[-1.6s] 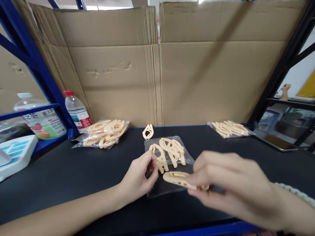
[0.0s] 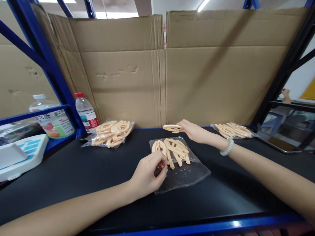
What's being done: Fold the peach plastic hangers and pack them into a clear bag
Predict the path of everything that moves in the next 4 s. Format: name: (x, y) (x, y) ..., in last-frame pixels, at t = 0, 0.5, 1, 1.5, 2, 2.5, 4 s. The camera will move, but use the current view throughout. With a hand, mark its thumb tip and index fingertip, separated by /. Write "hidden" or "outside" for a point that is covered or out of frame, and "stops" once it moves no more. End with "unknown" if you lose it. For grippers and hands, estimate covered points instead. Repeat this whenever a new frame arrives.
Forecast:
folded peach plastic hanger: (173, 128) (189, 162) (169, 150) hidden hidden hidden hidden
clear bag of peach hangers: (177, 163) (180, 160) (173, 162) (177, 160) (173, 153) (173, 149) (241, 193)
left hand: (163, 167)/(165, 170) (166, 162)/(165, 164) (166, 159)/(165, 161) (150, 168)/(164, 161) (162, 169)/(159, 175) (156, 158)/(158, 156) unknown
right hand: (183, 130)/(176, 129) (201, 153)/(199, 146) (181, 169)/(182, 171) (206, 153)/(196, 148) (194, 158)/(199, 156) (190, 153)/(190, 145) outside/(310, 207)

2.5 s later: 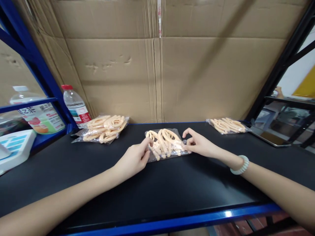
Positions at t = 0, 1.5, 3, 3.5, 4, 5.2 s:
clear bag of peach hangers: (166, 144) (232, 186) (229, 123) stops
clear bag of peach hangers: (107, 123) (107, 123) (107, 123) (102, 124) (104, 120) (172, 158)
right hand: (184, 148)/(185, 139) (305, 192)/(298, 198) (150, 124)/(148, 126) (115, 120)/(116, 122) (114, 121)/(116, 123) (187, 141)/(178, 146)

